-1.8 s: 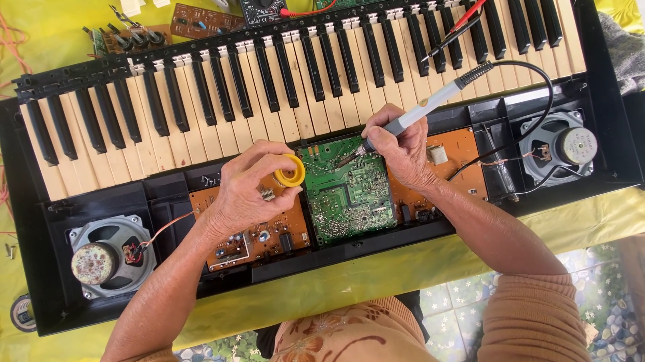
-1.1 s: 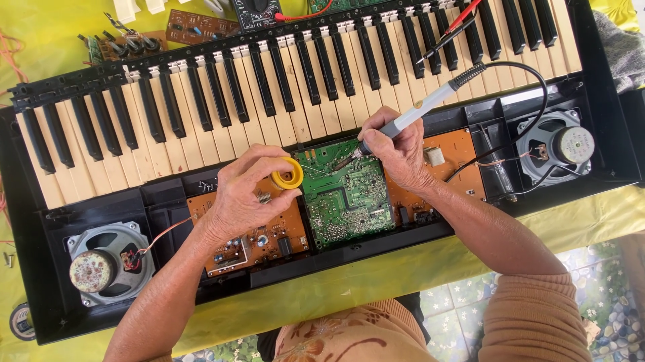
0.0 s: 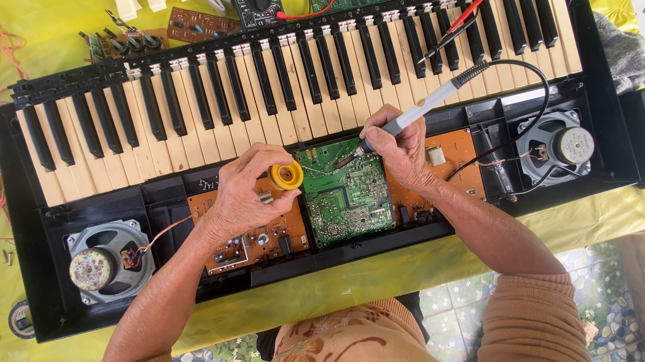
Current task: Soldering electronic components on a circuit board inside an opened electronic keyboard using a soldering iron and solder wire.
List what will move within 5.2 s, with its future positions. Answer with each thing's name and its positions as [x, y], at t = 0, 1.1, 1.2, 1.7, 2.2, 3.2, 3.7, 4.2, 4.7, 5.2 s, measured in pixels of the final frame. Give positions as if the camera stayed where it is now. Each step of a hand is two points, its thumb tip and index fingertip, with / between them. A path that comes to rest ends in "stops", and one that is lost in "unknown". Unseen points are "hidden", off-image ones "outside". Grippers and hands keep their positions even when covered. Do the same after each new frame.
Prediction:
grey and white soldering iron: [412, 115] [411, 115] [412, 115] [412, 115] [409, 117] [408, 121] [404, 120] [415, 113] [381, 115] [389, 121]
right hand: [367, 127]/[362, 136] [367, 130]/[363, 137] [366, 129]/[362, 136] [365, 129]/[361, 137] [364, 131]/[359, 138] [360, 134]/[356, 140] [363, 128]/[358, 134] [387, 121]/[376, 135] [342, 133]/[351, 143] [342, 140]/[350, 151]

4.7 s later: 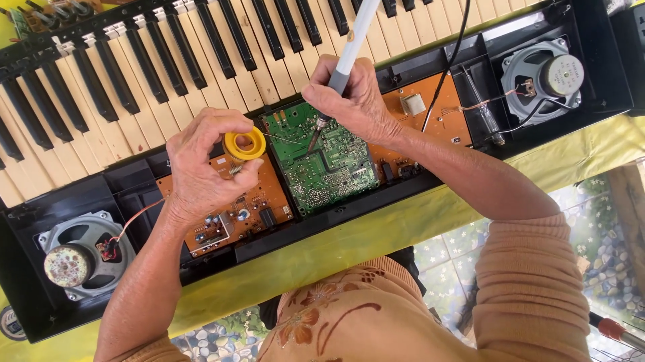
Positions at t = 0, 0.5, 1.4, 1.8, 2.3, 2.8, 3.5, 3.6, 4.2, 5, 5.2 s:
yellow solder wire spool: [244, 143] [241, 142] [248, 154] [248, 155] [248, 156] [250, 157] [250, 157] [250, 156] [251, 158] stops
grey and white soldering iron: [346, 62] [356, 69] [360, 73] [359, 73] [359, 71] [356, 72] [357, 73] [357, 73] [356, 71] [352, 76] [352, 76]
left hand: [252, 153]/[249, 132] [259, 153]/[250, 130] [260, 163]/[258, 139] [262, 164]/[258, 142] [261, 165]/[258, 142] [265, 165]/[259, 143] [265, 165]/[260, 144] [264, 164]/[261, 143] [265, 166]/[262, 144] stops
right hand: [305, 88]/[317, 99] [307, 97]/[318, 109] [307, 98]/[321, 109] [306, 98]/[319, 109] [307, 98]/[320, 109] [307, 98]/[319, 108] [305, 98]/[319, 109] [307, 97]/[319, 107] [307, 96]/[319, 109] [301, 105]/[314, 116] [302, 104]/[315, 115]

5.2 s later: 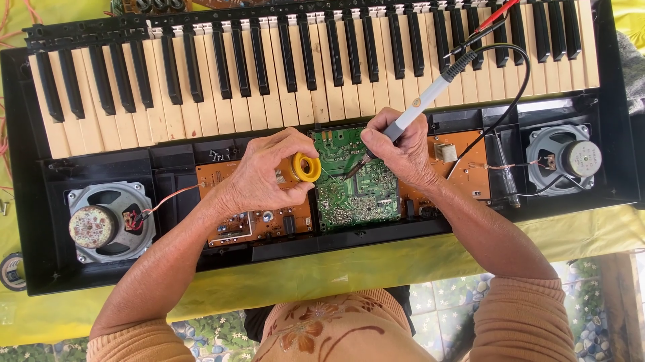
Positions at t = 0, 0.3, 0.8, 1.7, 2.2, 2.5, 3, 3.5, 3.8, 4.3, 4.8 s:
grey and white soldering iron: [408, 116] [407, 117] [406, 120] [403, 122] [402, 122] [399, 126] [400, 125] [403, 123] [403, 124] [406, 124] [402, 127]
right hand: [357, 129]/[366, 141] [357, 131]/[366, 144] [355, 136]/[363, 148] [352, 141]/[361, 152] [353, 143]/[362, 153] [352, 146]/[361, 156] [352, 144]/[359, 154] [353, 140]/[361, 149] [352, 141]/[359, 150] [352, 136]/[361, 147] [348, 141]/[356, 149]

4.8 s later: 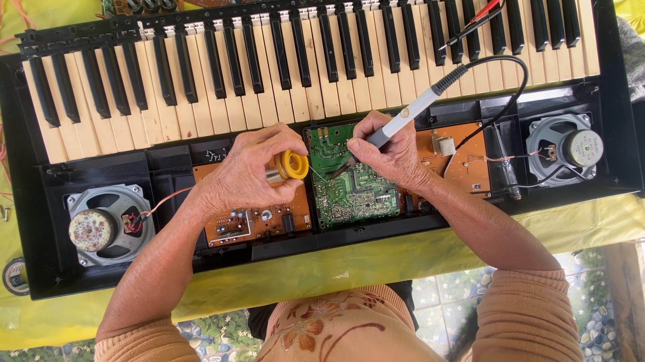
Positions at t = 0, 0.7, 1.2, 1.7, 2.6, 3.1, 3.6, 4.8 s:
yellow solder wire spool: [291, 165] [300, 174] [289, 196] [298, 208] [293, 215] [288, 214] [281, 213] [281, 210]
grey and white soldering iron: [397, 122] [397, 122] [396, 124] [393, 126] [386, 133] [386, 132] [386, 132] [391, 130]
left hand: [297, 179]/[309, 156] [305, 185]/[315, 162] [296, 203]/[296, 186] [305, 214]/[304, 198] [300, 218]/[300, 204] [296, 219]/[294, 204] [291, 218]/[286, 203] [290, 213]/[285, 200]
right hand: [343, 138]/[352, 145] [347, 136]/[356, 145] [346, 139]/[355, 149] [343, 143]/[353, 153] [341, 152]/[351, 161] [339, 152]/[347, 160] [337, 152]/[345, 158] [343, 140]/[351, 149]

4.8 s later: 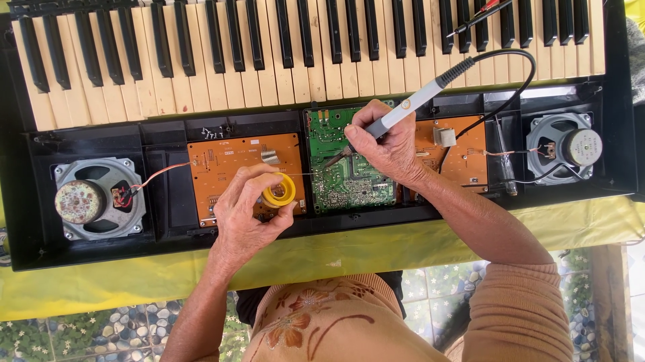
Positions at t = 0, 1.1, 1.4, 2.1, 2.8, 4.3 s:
grey and white soldering iron: [394, 116] [391, 118] [389, 119] [388, 121] [385, 122] [382, 125]
right hand: [344, 123]/[352, 133] [339, 128]/[346, 135] [338, 130]/[347, 138] [336, 135]/[346, 143] [334, 137]/[343, 144] [332, 143]/[340, 147]

